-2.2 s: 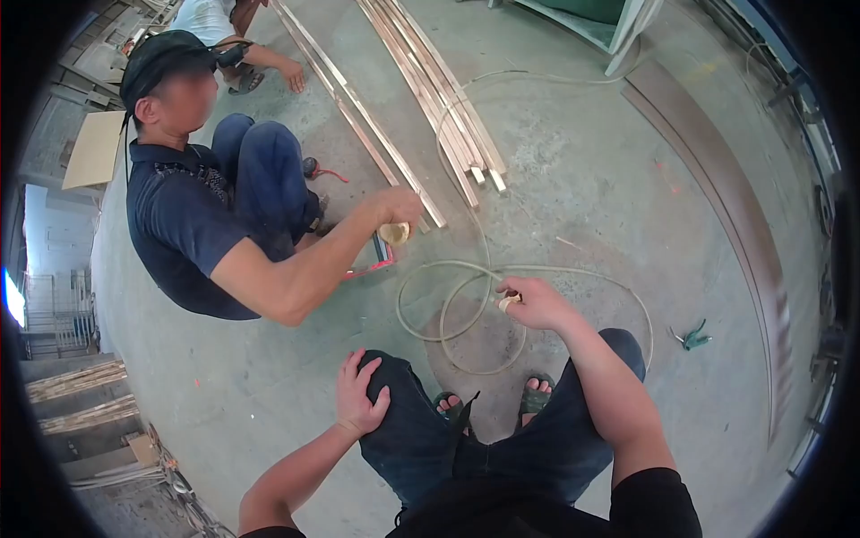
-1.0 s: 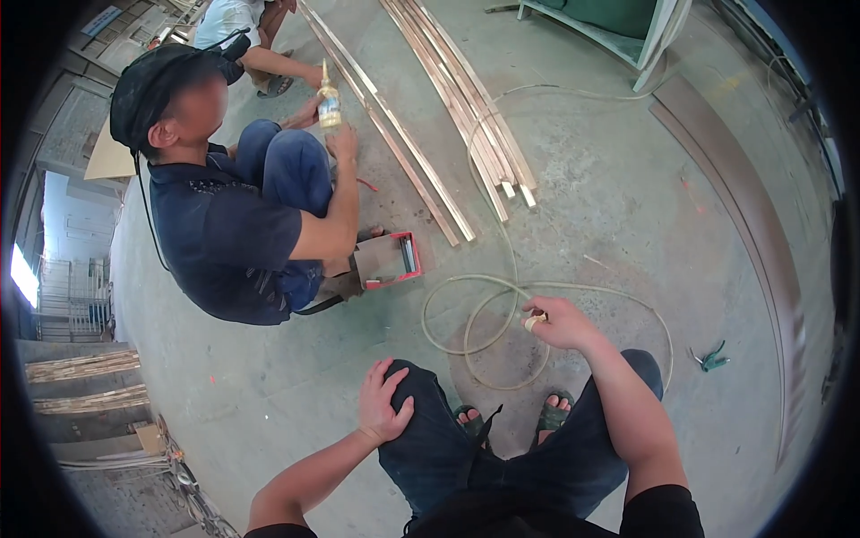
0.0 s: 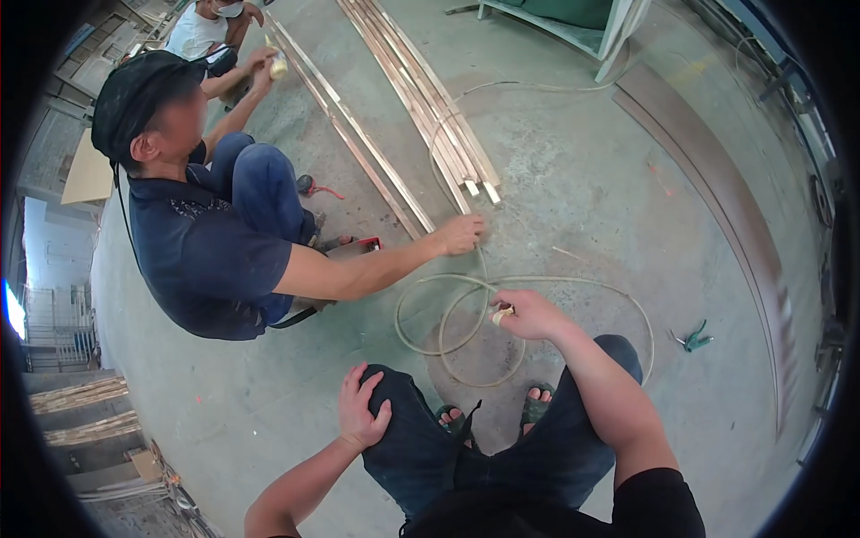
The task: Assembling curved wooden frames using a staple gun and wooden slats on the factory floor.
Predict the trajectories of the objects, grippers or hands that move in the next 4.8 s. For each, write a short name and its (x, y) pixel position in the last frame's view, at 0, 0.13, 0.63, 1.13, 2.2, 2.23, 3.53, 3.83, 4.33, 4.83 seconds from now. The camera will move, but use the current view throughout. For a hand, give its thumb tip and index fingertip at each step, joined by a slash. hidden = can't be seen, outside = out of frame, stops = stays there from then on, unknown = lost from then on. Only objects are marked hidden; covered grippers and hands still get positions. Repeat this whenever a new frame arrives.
small cream-colored object: (501, 315) (499, 308) (520, 330) hidden hidden hidden (468, 329) (520, 303) (462, 418) (450, 423)
coiled translucent air hose: (466, 323) (466, 323) (486, 346) (524, 331) (583, 297) (593, 302) stops
left hand: (389, 404)/(380, 376) (389, 404)/(379, 376) (396, 397)/(390, 370) (392, 405)/(387, 378) (367, 396)/(362, 369) (372, 396)/(367, 369) (384, 415)/(377, 387) (387, 406)/(378, 380) (386, 401)/(377, 376) (375, 428)/(360, 403)
right hand: (495, 317)/(495, 303) (490, 312)/(492, 300) (515, 332)/(512, 319) (568, 334)/(566, 325) (560, 399)/(564, 393) (563, 405)/(567, 399) (464, 327)/(455, 307) (509, 309)/(503, 285) (463, 420)/(454, 408) (452, 428)/(445, 420)

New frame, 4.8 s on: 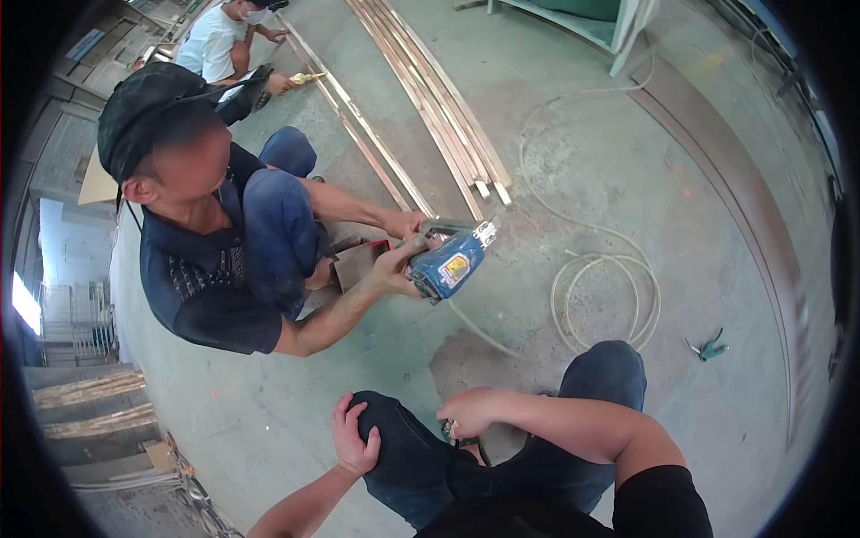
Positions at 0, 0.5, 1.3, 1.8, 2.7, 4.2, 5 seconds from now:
small cream-colored object: (453, 429) (452, 412) (455, 403) (453, 404) (448, 395) (458, 381) (457, 382)
left hand: (377, 430)/(363, 406) (384, 415)/(373, 390) (389, 407)/(379, 381) (390, 408)/(380, 382) (351, 118)/(330, 116) unknown
right hand: (454, 434)/(449, 425) (450, 420)/(437, 404) (454, 411)/(441, 396) (452, 412)/(441, 395) (447, 402)/(435, 382) (452, 392)/(444, 373) (452, 392)/(444, 374)

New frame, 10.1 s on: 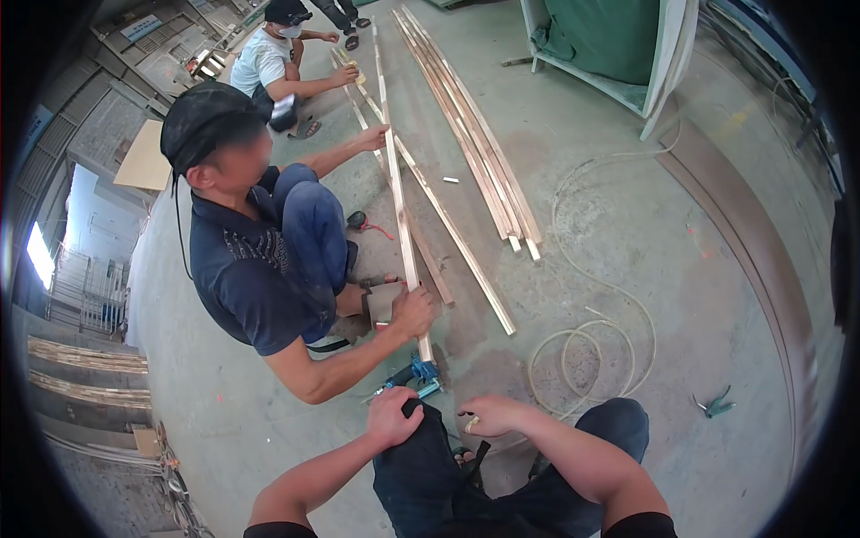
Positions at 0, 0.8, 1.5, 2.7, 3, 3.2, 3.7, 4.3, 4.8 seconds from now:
left hand: (420, 409)/(415, 399) (419, 411)/(414, 400) (434, 420)/(429, 408) (426, 413)/(421, 402) (426, 412)/(421, 401) (425, 412)/(420, 402) (425, 415)/(419, 404) (409, 425)/(406, 414) (413, 419)/(409, 408)

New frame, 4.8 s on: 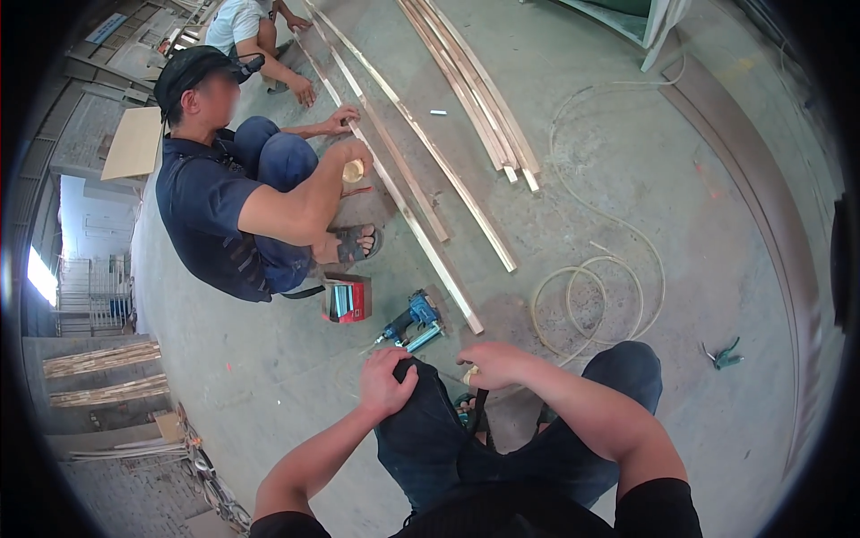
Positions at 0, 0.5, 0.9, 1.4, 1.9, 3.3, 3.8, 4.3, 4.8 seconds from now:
small cream-colored object: (470, 374) (455, 396) (431, 425) (434, 421) (429, 431) hidden (431, 413) (515, 532) outside
left hand: (412, 369)/(407, 358) (379, 415)/(373, 402) (376, 470)/(364, 459) (374, 463)/(361, 453) (371, 462)/(360, 451) (371, 459)/(361, 448) (398, 439)/(390, 425) outside (466, 418)/(453, 390)
right hand: (467, 381)/(461, 363) (456, 399)/(446, 385) (435, 426)/(424, 419) (439, 419)/(430, 412) (438, 426)/(432, 424) unknown

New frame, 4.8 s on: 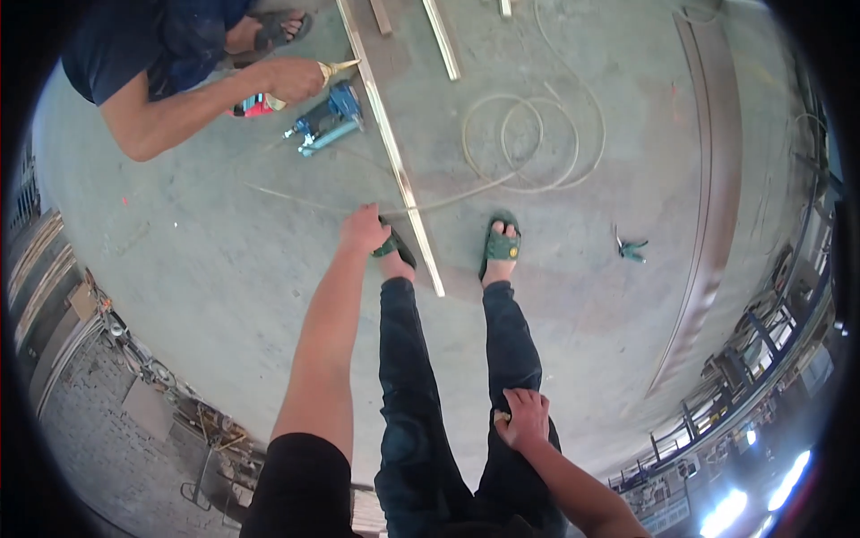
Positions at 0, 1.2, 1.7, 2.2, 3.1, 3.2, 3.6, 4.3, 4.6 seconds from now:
small cream-colored object: (501, 417) (502, 396) (500, 394) (497, 395) (495, 392) stops
left hand: (387, 230)/(375, 199) (418, 405)/(391, 392) (416, 406)/(392, 395) (413, 406)/(390, 395) (407, 402)/(384, 391) stops
right hand: (500, 413)/(507, 392) (503, 397)/(513, 379) (501, 397)/(511, 380) stops

